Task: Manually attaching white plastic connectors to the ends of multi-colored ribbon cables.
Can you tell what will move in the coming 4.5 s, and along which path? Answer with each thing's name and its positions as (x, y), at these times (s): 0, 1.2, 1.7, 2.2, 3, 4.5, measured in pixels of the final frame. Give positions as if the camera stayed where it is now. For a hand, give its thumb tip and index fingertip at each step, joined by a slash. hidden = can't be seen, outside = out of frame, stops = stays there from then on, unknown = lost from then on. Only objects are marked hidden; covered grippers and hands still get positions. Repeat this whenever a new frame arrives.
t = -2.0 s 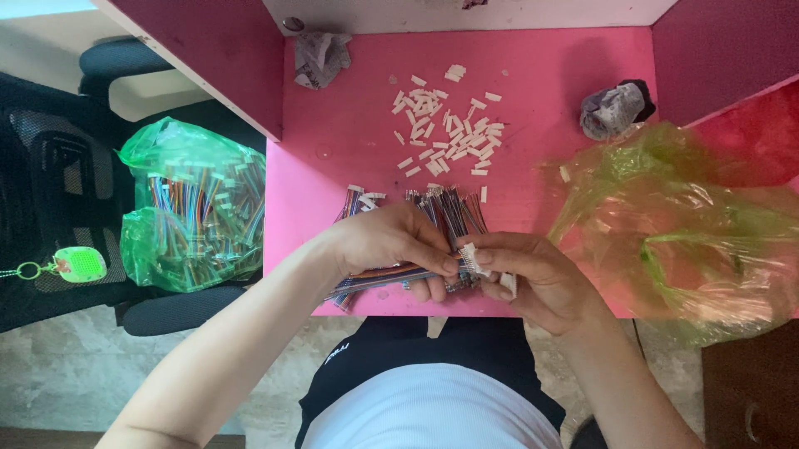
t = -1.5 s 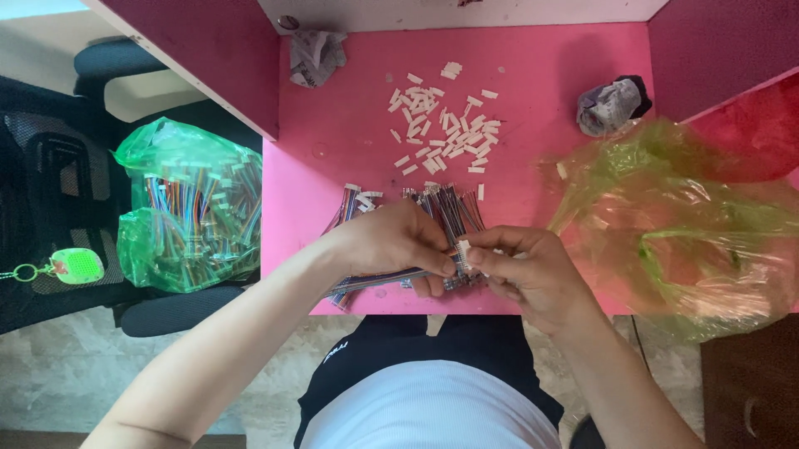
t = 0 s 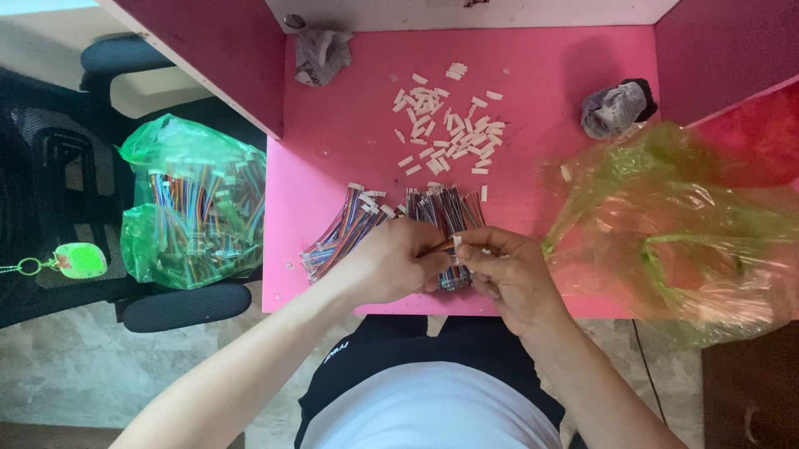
multi-colored ribbon cable: hidden (470, 231) (493, 195) (460, 212) (439, 296) (431, 289)
small bunch of white connectors: hidden hidden hidden (507, 271) hidden (510, 238)
left hand: (446, 260)/(435, 272) (438, 277)/(436, 262) (470, 231)/(484, 239) (473, 251)/(485, 253) (472, 264)/(477, 269) (461, 256)/(465, 263)
right hand: (463, 254)/(459, 243) (479, 273)/(483, 269) (534, 251)/(533, 263) (482, 267)/(482, 273) (499, 226)/(502, 261) (477, 237)/(469, 233)

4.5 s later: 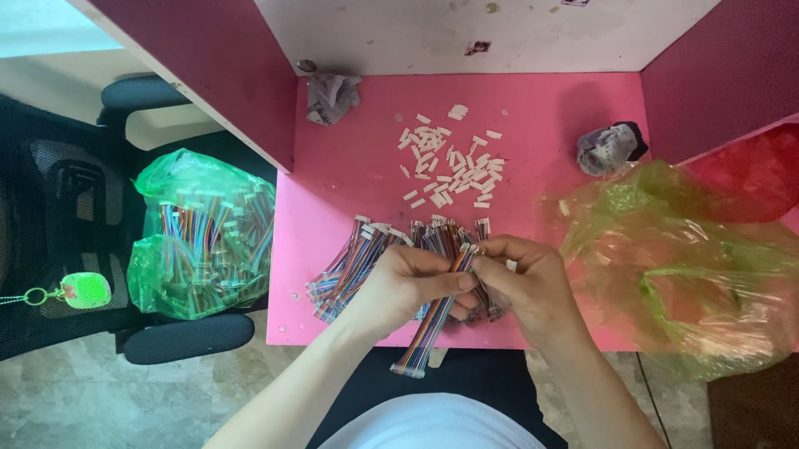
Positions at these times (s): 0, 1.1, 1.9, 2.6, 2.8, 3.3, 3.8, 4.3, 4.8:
multi-colored ribbon cable: (436, 313) (438, 322) (429, 327) (428, 313) (425, 315) (422, 317) (427, 306) (417, 308) (411, 316)
white plastic connector: hidden hidden hidden hidden hidden hidden hidden (472, 270) (476, 289)
small bunch of white connectors: (511, 264) hidden hidden hidden hidden hidden hidden (504, 300) (514, 315)
left hand: (465, 281)/(469, 288) (472, 285)/(476, 295) (466, 288)/(471, 297) (460, 274)/(471, 281) (459, 276)/(470, 282) (459, 277)/(469, 281) (457, 269)/(466, 277) (458, 282)/(467, 292) (459, 300)/(464, 309)
right hand: (479, 262)/(472, 259) (488, 249)/(472, 264) (478, 248)/(458, 260) (490, 247)/(504, 289) (491, 245)/(504, 294) (491, 251)/(491, 288) (488, 243)/(462, 250) (484, 266)/(471, 263) (481, 295)/(464, 283)

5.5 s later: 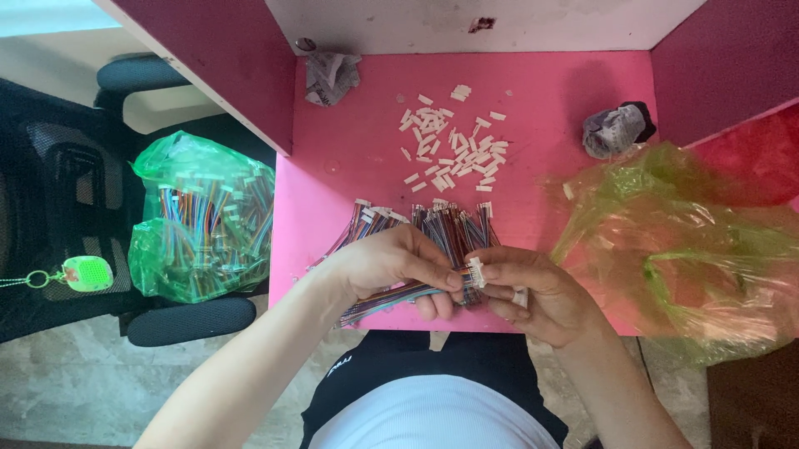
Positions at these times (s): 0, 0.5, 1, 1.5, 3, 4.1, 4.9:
multi-colored ribbon cable: (403, 294) (403, 295) (399, 291) (402, 294) (424, 297) (406, 296) (399, 297)
white plastic connector: (476, 272) (476, 271) (473, 270) (477, 277) (473, 243) (480, 271) (475, 276)
left hand: (455, 283)/(457, 294) (455, 282)/(457, 293) (456, 280)/(456, 289) (456, 282)/(457, 293) (464, 257)/(474, 264) (461, 284)/(461, 292) (459, 285)/(458, 297)
right hand: (494, 269)/(476, 260) (495, 270)/(475, 262) (489, 271)/(475, 260) (495, 274)/(478, 265) (489, 256)/(466, 233) (493, 269)/(473, 260) (493, 277)/(474, 265)

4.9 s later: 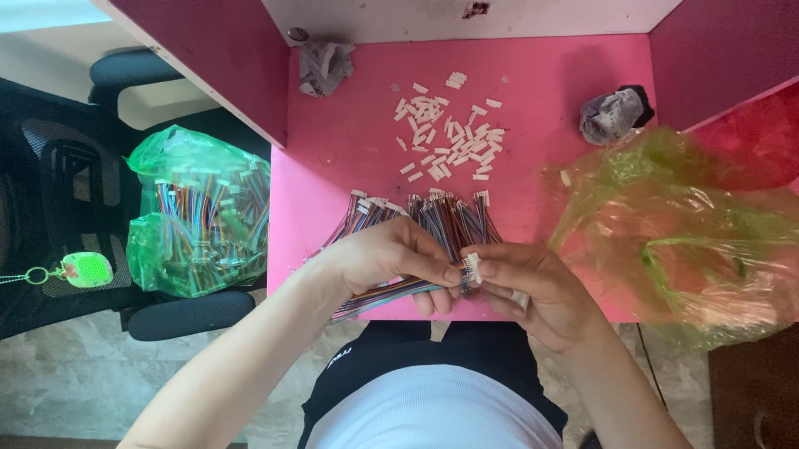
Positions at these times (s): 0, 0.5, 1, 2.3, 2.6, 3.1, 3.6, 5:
small bunch of white connectors: (521, 298) (520, 298) (526, 298) (509, 271) (510, 268) (503, 263) (504, 266) hidden
left hand: (455, 277)/(454, 289) (457, 277)/(454, 288) (458, 279)/(457, 288) (454, 278)/(450, 287) (454, 274)/(450, 285) (450, 269)/(445, 285) (453, 274)/(451, 290) (380, 236)/(335, 195)
right hand: (490, 268)/(470, 256) (489, 266)/(471, 255) (489, 264)/(472, 254) (476, 271)/(471, 265) (471, 271)/(467, 263) (470, 267)/(467, 262) (466, 271)/(464, 266) (456, 283)/(470, 286)

